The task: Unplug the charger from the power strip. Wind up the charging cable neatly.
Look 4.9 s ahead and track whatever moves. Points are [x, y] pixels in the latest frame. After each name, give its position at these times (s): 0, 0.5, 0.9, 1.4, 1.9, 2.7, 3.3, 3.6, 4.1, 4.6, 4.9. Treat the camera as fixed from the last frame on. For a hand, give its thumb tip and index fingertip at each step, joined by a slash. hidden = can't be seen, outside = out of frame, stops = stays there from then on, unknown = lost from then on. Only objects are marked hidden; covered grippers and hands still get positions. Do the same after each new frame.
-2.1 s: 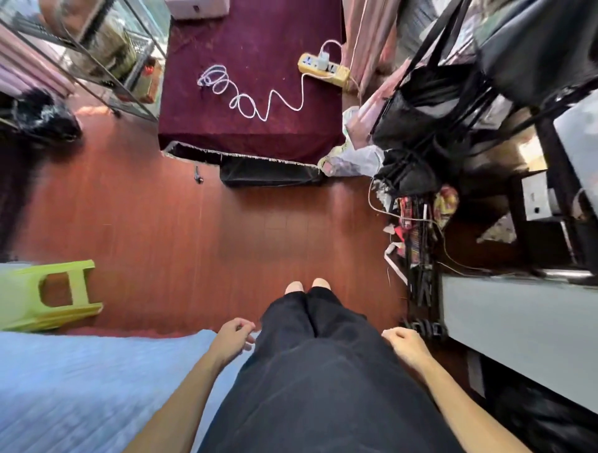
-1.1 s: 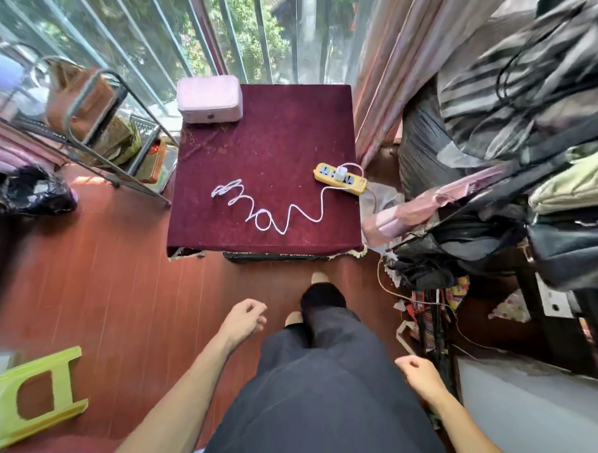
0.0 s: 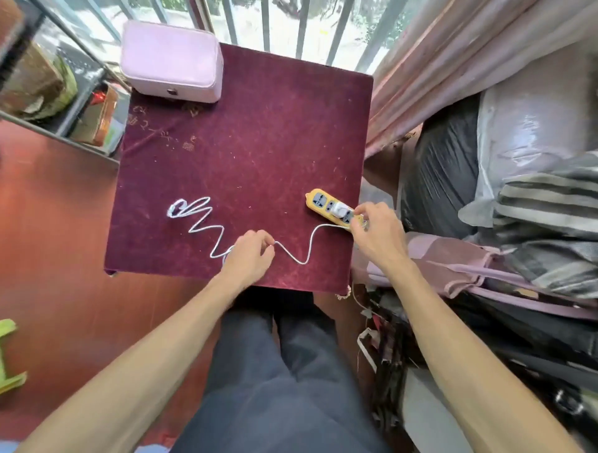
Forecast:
white charger plug: [342, 210] [338, 210] [335, 203] [335, 203] [336, 203] [334, 221] [300, 334] [302, 367] [296, 389] [210, 275] [145, 257]
white charging cable: [221, 234] [221, 234] [221, 234] [221, 234] [221, 234] [217, 250] [205, 281] [200, 279] [282, 313] [254, 290] [219, 263]
left hand: [270, 250]/[273, 249] [322, 218]/[321, 190] [324, 208]/[324, 182] [327, 209]/[325, 184] [327, 209]/[326, 184] [296, 206]/[310, 217] [305, 323]/[309, 320] [308, 354]/[315, 348] [296, 388]/[309, 366] [217, 279]/[215, 277] [157, 256]/[152, 262]
right hand: [356, 222]/[357, 219] [339, 213]/[349, 206] [326, 211]/[340, 192] [323, 209]/[343, 197] [329, 208]/[344, 198] [315, 230]/[326, 221] [311, 366]/[324, 351] [317, 388]/[343, 391] [323, 383]/[325, 365] [344, 268]/[334, 260] [332, 240]/[332, 231]

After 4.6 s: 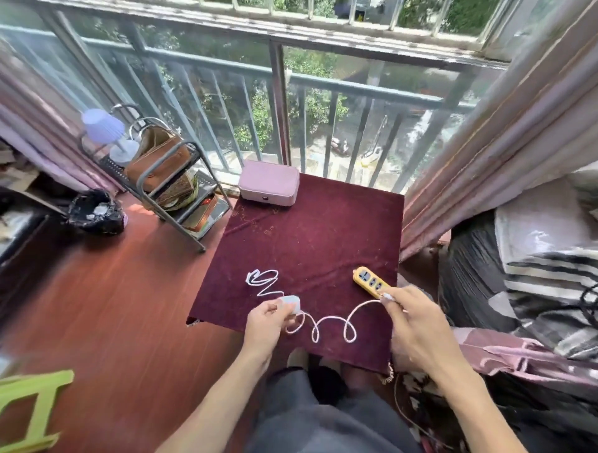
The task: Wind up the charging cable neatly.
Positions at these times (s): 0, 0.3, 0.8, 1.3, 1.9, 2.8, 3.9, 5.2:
white charger plug: [291, 304] [234, 301] stops
white charging cable: [315, 327] [289, 306] [291, 307] [303, 309] [336, 281] [374, 248] [329, 283] [345, 312]
left hand: [294, 308]/[292, 309] [241, 302]/[236, 306] [242, 299]/[231, 304] [273, 284]/[279, 291] [389, 276]/[411, 295] [432, 346]/[483, 368] [382, 296]/[413, 272] [383, 271]/[434, 372]
right hand: [384, 300]/[377, 296] [375, 289]/[375, 285] [350, 297]/[344, 293] [359, 292]/[353, 287] [363, 330]/[381, 335] [426, 177]/[402, 164] [319, 312]/[303, 301] [363, 297]/[370, 280]

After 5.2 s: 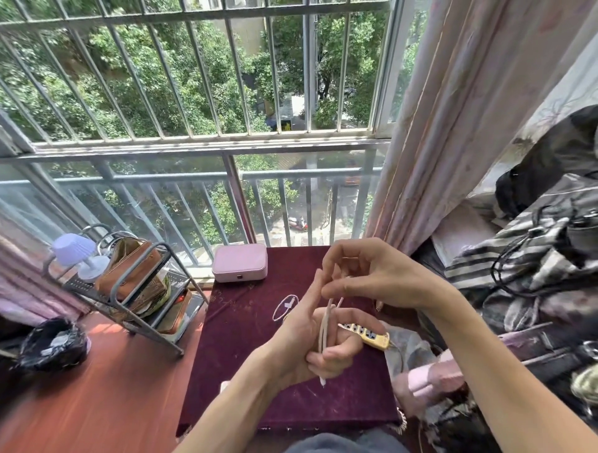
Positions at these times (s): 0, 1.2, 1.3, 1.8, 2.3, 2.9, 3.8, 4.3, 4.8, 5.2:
white charging cable: [324, 332] [306, 325] [308, 324] [335, 335] [352, 341] [323, 317] [337, 329] [322, 330] [325, 297] [330, 303]
left hand: [331, 273]/[386, 334] [318, 272]/[333, 264] [320, 270]/[335, 262] [367, 317]/[379, 320] [345, 273]/[378, 298] [345, 279]/[350, 246] [343, 281]/[389, 324] [346, 285]/[370, 258] [311, 256]/[364, 283] [340, 270]/[358, 291]
right hand: [323, 294]/[325, 282] [322, 358]/[334, 364] [322, 352]/[327, 355] [339, 311]/[341, 300] [335, 269]/[329, 273] [339, 313]/[329, 327] [337, 297]/[340, 290] [337, 272]/[322, 273] [341, 276]/[326, 275] [343, 268]/[332, 268]

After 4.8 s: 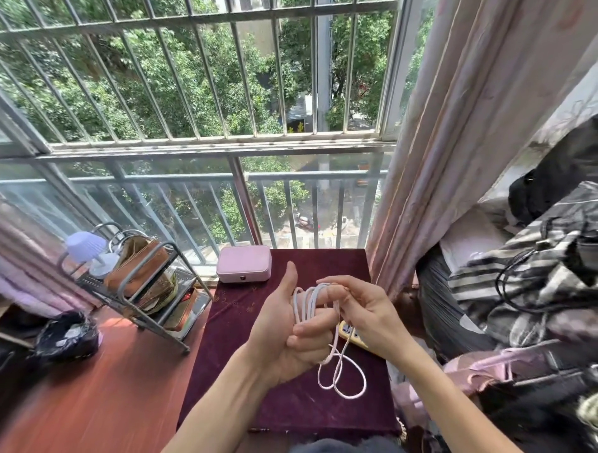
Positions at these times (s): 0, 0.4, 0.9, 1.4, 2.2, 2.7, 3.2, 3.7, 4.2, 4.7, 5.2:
white charging cable: [313, 308] [318, 315] [298, 323] [316, 352] [314, 297] [304, 316] [306, 332] [318, 323] [317, 320] [293, 316] [321, 343]
left hand: [300, 266]/[351, 297] [327, 282]/[343, 306] [311, 284]/[315, 283] [353, 325]/[362, 343] [310, 258]/[327, 300] [323, 281]/[335, 290] [336, 303]/[348, 330] [333, 282]/[359, 332] [322, 273]/[347, 272] [305, 273]/[324, 281] [358, 309]/[369, 340]
right hand: [332, 286]/[317, 285] [334, 278]/[323, 278] [312, 363]/[301, 359] [319, 351]/[331, 328] [335, 287]/[326, 308] [307, 345]/[320, 346] [318, 352]/[325, 349] [327, 280]/[321, 282] [315, 318]/[297, 321] [306, 355]/[316, 361] [325, 315]/[332, 308]

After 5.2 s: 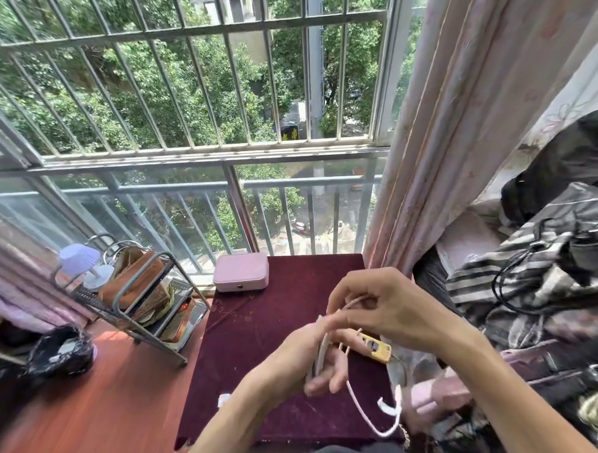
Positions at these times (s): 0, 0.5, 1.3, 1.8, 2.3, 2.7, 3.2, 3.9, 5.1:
white charging cable: [320, 353] [331, 335] [290, 331] [317, 343] [311, 313] [296, 321] [296, 310] [320, 311] [345, 308]
left hand: [357, 317]/[369, 348] [329, 297]/[349, 315] [306, 297]/[316, 301] [317, 300]/[356, 358] [273, 269]/[289, 299] [267, 267]/[289, 287] [288, 274]/[312, 295] [286, 268]/[289, 315] [322, 278]/[346, 318]
right hand: [324, 325]/[331, 317] [335, 291]/[321, 290] [312, 369]/[320, 374] [318, 315]/[327, 315] [330, 315]/[321, 327] [329, 352]/[316, 360] [309, 319]/[301, 320] [330, 292]/[316, 300] [372, 273]/[341, 286]

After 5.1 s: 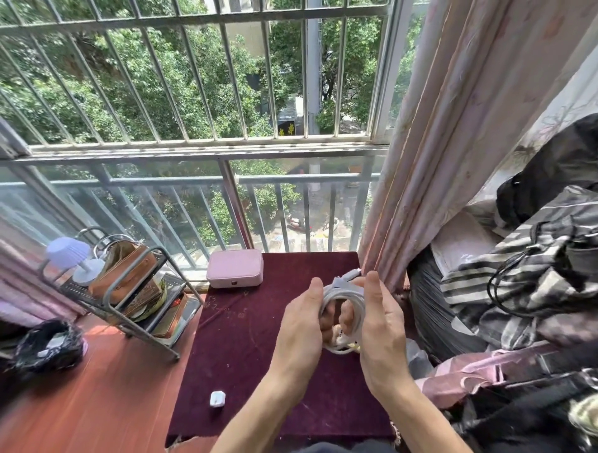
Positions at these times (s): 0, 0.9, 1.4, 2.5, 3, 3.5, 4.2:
white charging cable: [342, 310] [324, 308] [327, 293] [354, 297] [352, 312] [359, 314] [360, 311]
left hand: [319, 279]/[343, 321] [312, 273]/[324, 311] [317, 261]/[314, 300] [346, 272]/[341, 313] [358, 294]/[346, 320] [363, 296]/[333, 331] [357, 295]/[352, 318]
right hand: [370, 275]/[337, 287] [353, 299]/[344, 285] [341, 312]/[340, 302] [343, 297]/[350, 351] [352, 317]/[356, 288] [345, 319]/[362, 294] [351, 311]/[342, 286]

